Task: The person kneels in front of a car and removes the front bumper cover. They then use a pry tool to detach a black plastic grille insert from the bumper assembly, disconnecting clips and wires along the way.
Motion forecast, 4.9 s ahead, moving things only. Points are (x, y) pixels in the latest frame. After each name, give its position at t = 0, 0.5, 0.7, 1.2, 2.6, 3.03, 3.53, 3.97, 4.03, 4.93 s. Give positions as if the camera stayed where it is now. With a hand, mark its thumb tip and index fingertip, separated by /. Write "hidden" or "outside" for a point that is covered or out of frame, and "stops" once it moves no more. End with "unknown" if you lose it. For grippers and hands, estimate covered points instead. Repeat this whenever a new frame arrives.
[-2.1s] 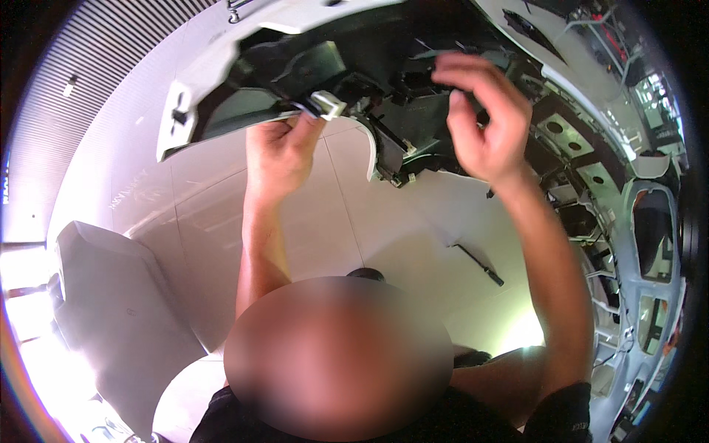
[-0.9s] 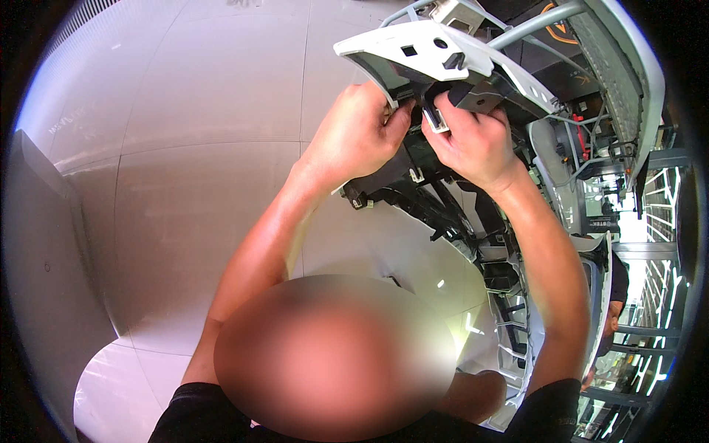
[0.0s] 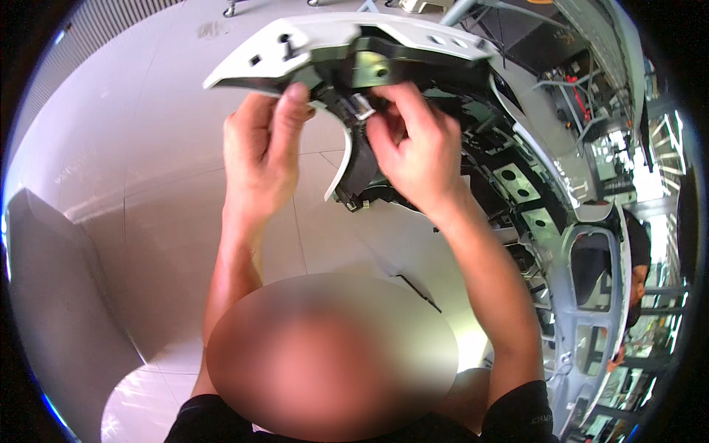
white front bumper cover: (476, 133) (448, 174) (435, 175) (424, 178) (388, 166) (391, 166) (369, 162) (383, 165) (391, 163) (459, 146)
left hand: (293, 89)/(301, 93) (318, 122)/(319, 116) (328, 146)/(330, 140) (328, 151)/(323, 152) (330, 179)/(330, 172) (324, 178)/(325, 173) (323, 184)/(326, 179) (315, 192)/(318, 181) (319, 191)/(320, 179) (319, 107)/(326, 94)
right hand: (373, 113)/(377, 96) (391, 214)/(395, 208) (357, 192)/(368, 186) (344, 172)/(353, 177) (337, 179)/(337, 176) (333, 184)/(331, 183) (337, 185)/(338, 182) (338, 191)/(338, 188) (342, 191)/(343, 189) (342, 113)/(343, 100)

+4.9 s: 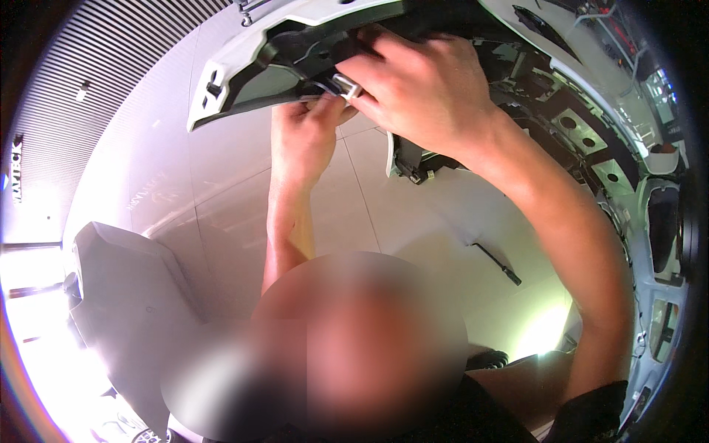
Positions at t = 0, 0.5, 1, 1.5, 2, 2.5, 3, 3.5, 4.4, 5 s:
white front bumper cover: (498, 94) (493, 76) (506, 88) (497, 95) (498, 115) (439, 153) (490, 133) (489, 147) (446, 126) (457, 128)
left hand: (340, 85)/(344, 71) (342, 102)/(344, 71) (335, 96)/(337, 70) (334, 89)/(330, 70) (310, 72)/(314, 51) (310, 72)/(319, 53) (330, 63)/(326, 43) (326, 48)/(309, 30) (379, 173)/(383, 167) (376, 180)/(381, 171)
right hand: (362, 86)/(356, 73) (354, 99)/(357, 94) (366, 106)/(363, 99) (380, 103)/(384, 84) (379, 86)/(402, 72) (377, 76)/(378, 70) (410, 131)/(425, 121) (407, 139)/(412, 142) (410, 204)/(404, 198) (407, 183)/(400, 183)

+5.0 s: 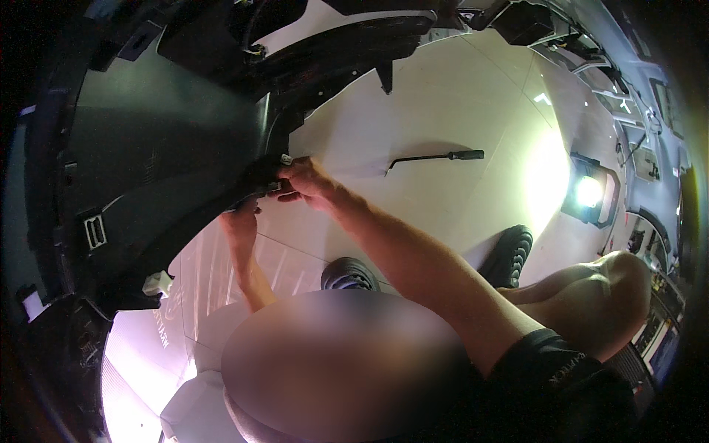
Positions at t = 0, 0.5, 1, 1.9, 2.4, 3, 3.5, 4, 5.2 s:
white front bumper cover: (266, 61) (275, 59) (269, 71) (260, 87) (262, 88) (267, 88) (268, 88) (259, 79) (221, 75)
black-handled pry tool: (438, 156) (438, 156) (414, 139) (285, 131) (275, 132) (301, 145) (297, 129) (358, 171) (399, 164)
left hand: (249, 196)/(244, 183) (250, 190)/(244, 180) (250, 186)/(234, 180) (273, 191)/(261, 184) (267, 193)/(262, 187) (271, 196)/(263, 190) (269, 198)/(262, 193) (255, 194)/(252, 192) (235, 196)/(224, 187)
right hand: (273, 169)/(269, 174) (282, 170)/(284, 180) (434, 157)/(426, 145) (271, 165)/(263, 156) (275, 156)/(273, 149) (278, 167)/(269, 163) (278, 167)/(271, 157) (376, 174)/(369, 163) (534, 183)/(531, 172)

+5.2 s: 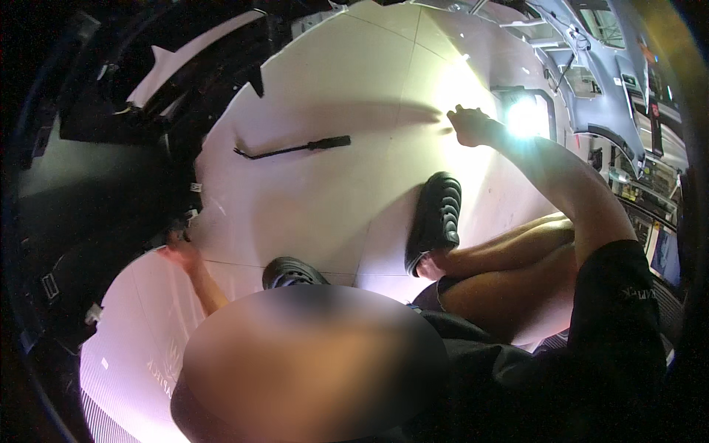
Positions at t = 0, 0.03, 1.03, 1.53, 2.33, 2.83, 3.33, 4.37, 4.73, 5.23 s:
white front bumper cover: (133, 122) (136, 122) (151, 117) (162, 111) (162, 110) (161, 112) (161, 103) (160, 121) (151, 118) (153, 114)
small black clip: (450, 115) (448, 114) (463, 148) stops
left hand: (174, 229)/(162, 224) (173, 230)/(163, 225) (178, 227)/(161, 221) (181, 219)/(171, 218) (191, 220)/(185, 217) (180, 220)/(174, 217) (180, 220)/(173, 217) (173, 225)/(161, 218) (162, 224)/(164, 235) (162, 226)/(157, 218)
right hand: (457, 127)/(452, 117) (459, 130)/(455, 117) (192, 209)/(181, 184) (202, 172)/(203, 162) (197, 184)/(215, 186) (197, 219)/(192, 209) (193, 214)/(190, 208) (195, 215)/(194, 204) (159, 231)/(157, 217) (165, 227)/(166, 220)

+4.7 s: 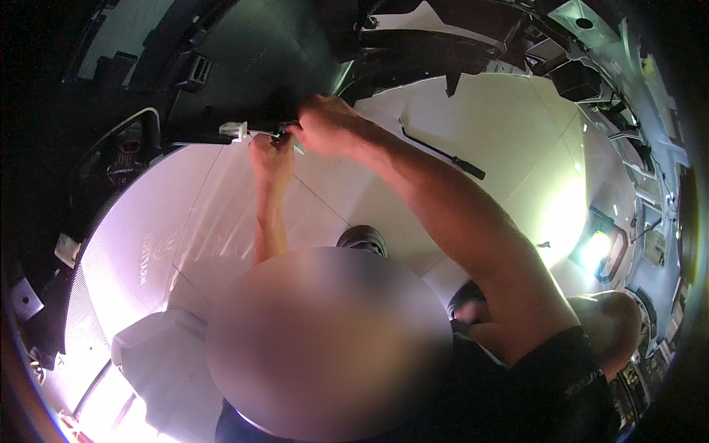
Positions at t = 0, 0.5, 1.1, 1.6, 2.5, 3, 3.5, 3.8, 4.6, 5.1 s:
white front bumper cover: (349, 44) (353, 43) (348, 33) (347, 32) (322, 42) (332, 27) (346, 13) (337, 7) outside outside
left hand: (291, 130)/(283, 140) (288, 132)/(287, 122) (293, 138)/(287, 124) (284, 154)/(274, 138) (217, 137)/(199, 113) (207, 129)/(201, 109) (213, 124)/(200, 102) (210, 130)/(200, 108) (211, 133)/(195, 110) (227, 144)/(216, 123)
right hand: (291, 132)/(295, 121) (300, 133)/(303, 129) (306, 135)/(310, 132) (303, 142)/(314, 134) (256, 157)/(242, 140) (254, 146)/(243, 135) (101, 95)/(128, 23) (80, 92)/(135, 67) outside/(146, 9) unknown

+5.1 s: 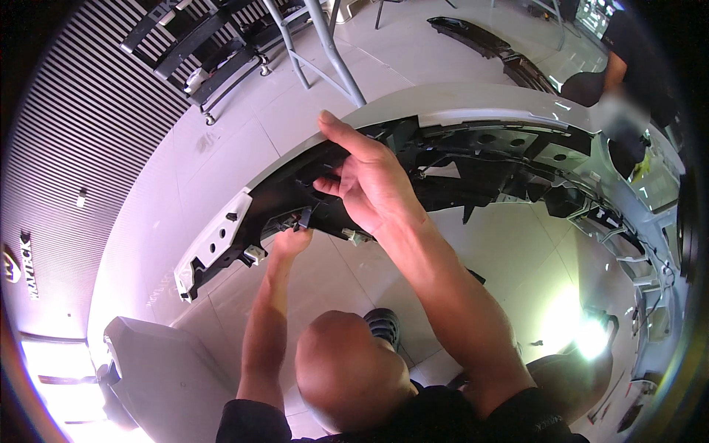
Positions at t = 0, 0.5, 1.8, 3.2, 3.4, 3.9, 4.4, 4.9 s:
white front bumper cover: (427, 155) (431, 157) (418, 173) (406, 173) (408, 173) stops
left hand: (308, 221)/(304, 203) (315, 219)/(307, 202) (312, 218)/(307, 206) (248, 243)/(187, 213) (243, 226)/(193, 207) (231, 215)/(193, 198) (212, 230)/(189, 185) (217, 226)/(175, 183)
right hand: (328, 120)/(328, 131) (336, 120)/(335, 133) (327, 110)/(324, 116) (288, 173)/(314, 195) (286, 169)/(319, 190) (284, 165)/(314, 188) (281, 162)/(318, 182) (284, 168)/(313, 188)

